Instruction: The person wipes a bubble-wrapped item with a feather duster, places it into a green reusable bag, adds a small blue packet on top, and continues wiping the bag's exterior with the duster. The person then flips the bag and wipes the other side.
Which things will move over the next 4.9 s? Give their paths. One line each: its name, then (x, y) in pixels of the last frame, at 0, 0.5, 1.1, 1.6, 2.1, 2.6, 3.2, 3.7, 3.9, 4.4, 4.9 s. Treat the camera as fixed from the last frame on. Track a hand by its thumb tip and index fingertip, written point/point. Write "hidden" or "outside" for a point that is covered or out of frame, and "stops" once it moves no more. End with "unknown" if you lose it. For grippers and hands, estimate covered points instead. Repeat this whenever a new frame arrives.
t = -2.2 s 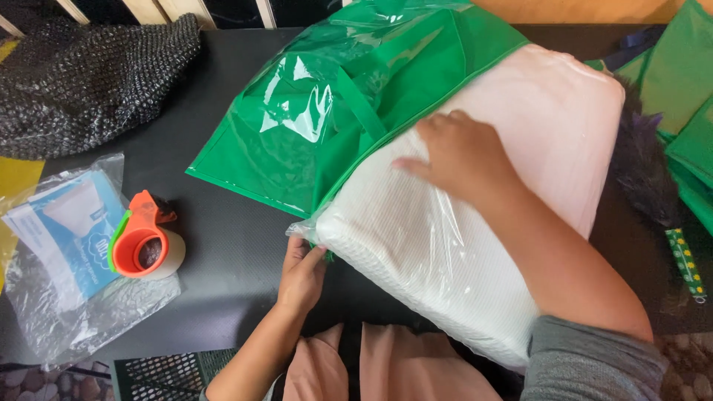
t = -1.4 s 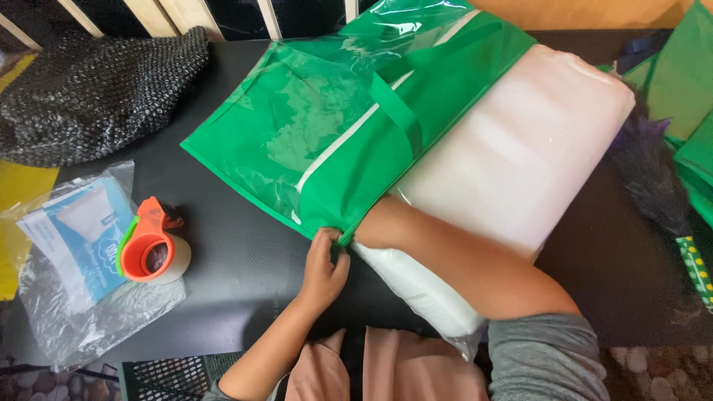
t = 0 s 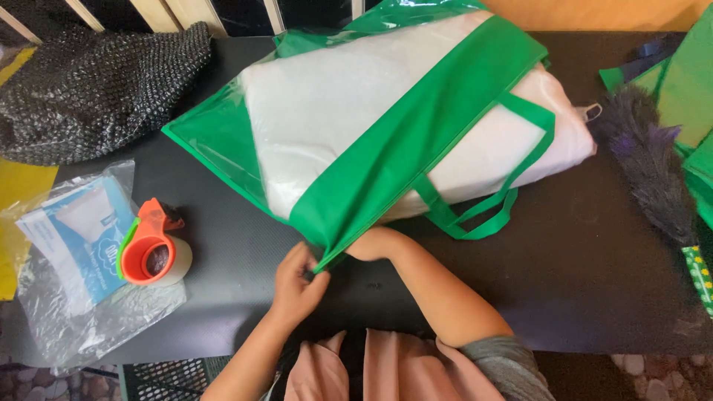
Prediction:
white plastic-wrapped pillow: (407, 128) (360, 126) (325, 135) (313, 125) (330, 104) (376, 120) stops
green zip bag with clear window: (356, 128) (327, 125) (319, 129) (310, 128) (330, 126) (388, 144) (382, 149) (379, 155) (378, 163) (356, 162) (370, 149)
blue Qozy label card: (85, 239) (85, 239) (85, 239) (85, 239) (85, 239) (85, 239) (95, 243) (77, 307) (74, 375) (256, 387) (516, 312)
left hand: (321, 270)/(309, 272) (266, 258)/(262, 270) (423, 314)/(450, 314) (445, 251)/(456, 238) (463, 221)/(480, 204) (253, 283)/(265, 281) (153, 288)/(136, 265) (107, 354)/(120, 351) outside (279, 387)/(293, 393) (326, 307)/(333, 277)
right hand: (339, 250)/(327, 234) (508, 212)/(516, 203) (476, 201)/(494, 201) (484, 202)/(480, 208) (536, 199)/(535, 194) (500, 214)/(535, 206) (469, 233)/(464, 215) (473, 221)/(471, 215) (473, 226)/(466, 221) (452, 331)/(402, 323) (570, 315)/(570, 288)

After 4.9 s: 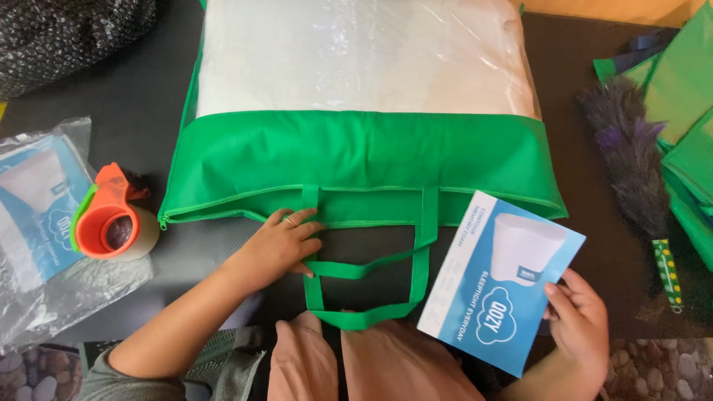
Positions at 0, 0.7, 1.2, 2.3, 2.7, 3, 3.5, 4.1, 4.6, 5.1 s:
green zip bag with clear window: (362, 111) (378, 113) (366, 100) (414, 106) (411, 103) (396, 95) (395, 99) (436, 132) stops
blue Qozy label card: (501, 282) (405, 116) (372, 32) (452, 75) stops
black and purple feather duster: (635, 173) (635, 173) (635, 173) (635, 173) (635, 173) (635, 173) (635, 173) (653, 170) outside (345, 114)
left hand: (309, 275)/(317, 245) (310, 300)/(340, 301) (304, 304)/(324, 289) (230, 212)/(234, 203) (213, 211)/(209, 209) (180, 212)/(180, 210) (173, 205)/(164, 206) (224, 159)/(207, 137) (302, 148)/(291, 120) (256, 161)/(211, 141)
right hand: (546, 287)/(547, 262) (427, 158)/(424, 147) (384, 97)/(379, 98) (234, 223)/(253, 221) (304, 213)/(312, 219) (467, 207)/(470, 214) (561, 234)/(561, 240) (646, 246)/(679, 250) (642, 191)/(679, 164) (471, 114)/(465, 95)

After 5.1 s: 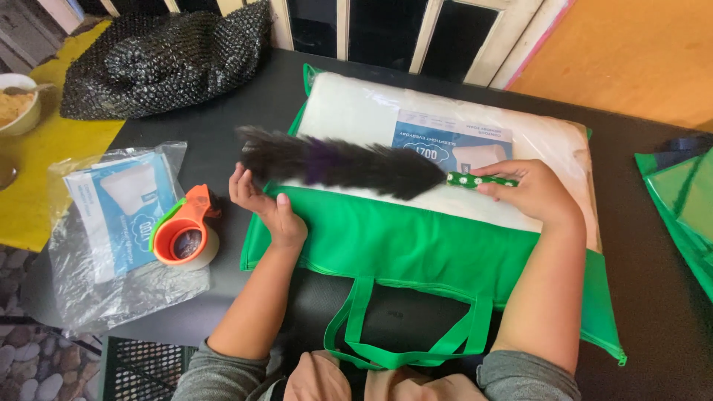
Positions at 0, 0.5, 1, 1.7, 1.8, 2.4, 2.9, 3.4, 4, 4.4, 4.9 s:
black and purple feather duster: (362, 169) (362, 167) (411, 113) (453, 212) (477, 179) (468, 163) (448, 205) (580, 127) (627, 167) (560, 182) (532, 270)
left hand: (281, 197)/(247, 174) (281, 200)/(244, 175) (282, 197)/(246, 172) (286, 191)/(267, 157) (290, 189)/(274, 157) (300, 184)/(300, 162) (297, 183)/(298, 162) (298, 184)/(298, 162) (298, 184)/(298, 163) (298, 184)/(298, 162) (285, 182)/(283, 160)
right hand: (481, 184)/(477, 167) (477, 206)/(476, 182) (491, 184)/(494, 165) (582, 242)/(573, 224) (590, 233)/(586, 217) (583, 220)/(581, 209) (582, 227)/(575, 215) (686, 227)/(680, 219) (700, 271)/(679, 259) (680, 262)/(656, 266) (677, 247)/(652, 251)

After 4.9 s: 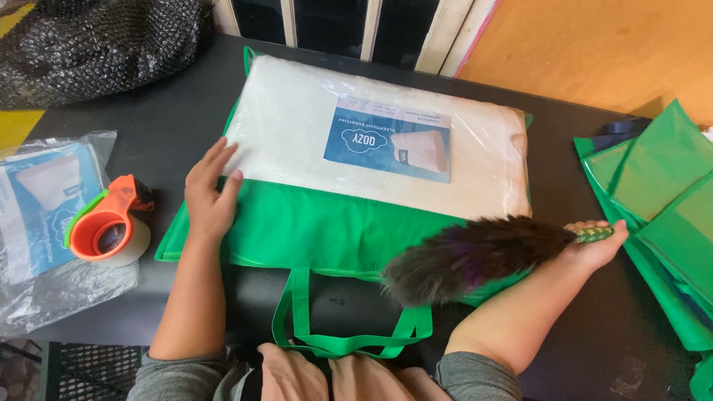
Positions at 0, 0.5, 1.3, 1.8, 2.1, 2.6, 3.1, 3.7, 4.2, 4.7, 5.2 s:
green zip bag with clear window: (373, 178) (381, 176) (389, 175) stops
black and purple feather duster: (490, 252) (586, 133) (498, 76) (548, 87) (424, 40) (527, 86) (270, 132) (253, 136) (250, 195) (456, 42) (574, 222)
left hand: (237, 171)/(234, 148) (215, 161)/(227, 152) (206, 156)/(230, 148) (205, 157)/(228, 149) (205, 158)/(227, 150) (185, 158)/(207, 146) (144, 177)/(135, 149) (144, 175)/(132, 149) (143, 173)/(134, 146) (192, 160)/(196, 147) (199, 166)/(204, 156)
right hand: (625, 224)/(603, 230) (691, 230)/(675, 220) (493, 104)/(501, 97) (517, 102)/(527, 95) (448, 105)/(448, 99) (493, 104)/(498, 99) (342, 158)/(360, 140) (321, 165)/(332, 147) (341, 203)/(343, 183) (469, 120)/(490, 114) (645, 273)/(661, 243)

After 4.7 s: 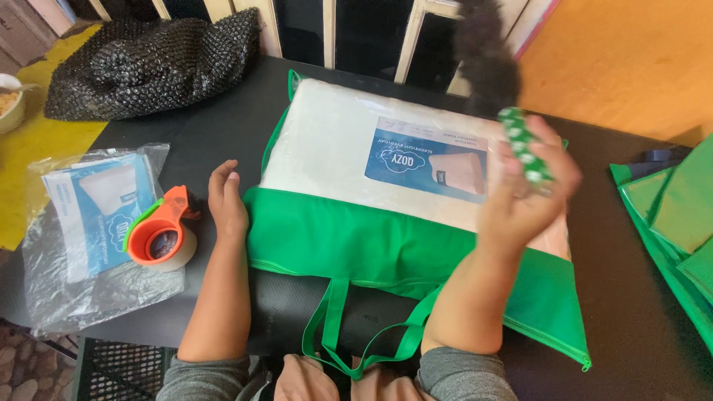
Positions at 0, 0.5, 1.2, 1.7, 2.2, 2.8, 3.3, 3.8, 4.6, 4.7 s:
green zip bag with clear window: (414, 197) (414, 197) (414, 197) (414, 197) (414, 197) (414, 197) (414, 197) (414, 197) (415, 186) (416, 180)
blue Qozy label card: (429, 159) (429, 159) (429, 159) (429, 159) (429, 159) (429, 159) (429, 159) (429, 159) (434, 147) (435, 142)
black and purple feather duster: (496, 80) (615, 259) (605, 265) (574, 162) (685, 240) (580, 244) (494, 256) (436, 279) (622, 269) (622, 269)
left hand: (231, 176)/(234, 163) (236, 181)/(240, 171) (238, 179)/(246, 174) (241, 174)/(252, 170) (258, 176)/(272, 173) (262, 176)/(273, 172) (263, 177)/(274, 172) (258, 170)/(263, 168) (269, 188)/(242, 176) (285, 207)/(249, 175)
right hand: (507, 153)/(528, 148) (688, 315)/(705, 284) (650, 276)/(645, 253) (586, 162)/(590, 153) outside (647, 394)/(642, 377) (610, 366)/(603, 350) (592, 360)/(583, 332) (566, 320)/(572, 286) (553, 301)/(560, 287)

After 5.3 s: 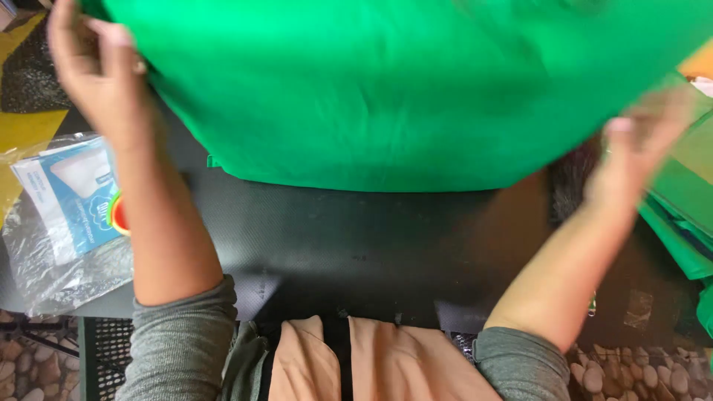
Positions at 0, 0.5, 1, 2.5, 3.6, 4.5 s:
green zip bag with clear window: (384, 84) (370, 92) (370, 143) stops
black and purple feather duster: (570, 189) (570, 189) (583, 212) (345, 64) (393, 183) (487, 72)
left hand: (115, 27)/outside (248, 129)/(220, 138) (215, 151)/(189, 124) (185, 133)/(207, 125) (180, 133)/(202, 130) (179, 131)/(200, 129)
right hand: (618, 123)/(683, 96) (506, 150)/(517, 165) (582, 288)/(602, 285) (436, 137)/(444, 119) (522, 198)/(522, 185) (545, 149)/(552, 140)

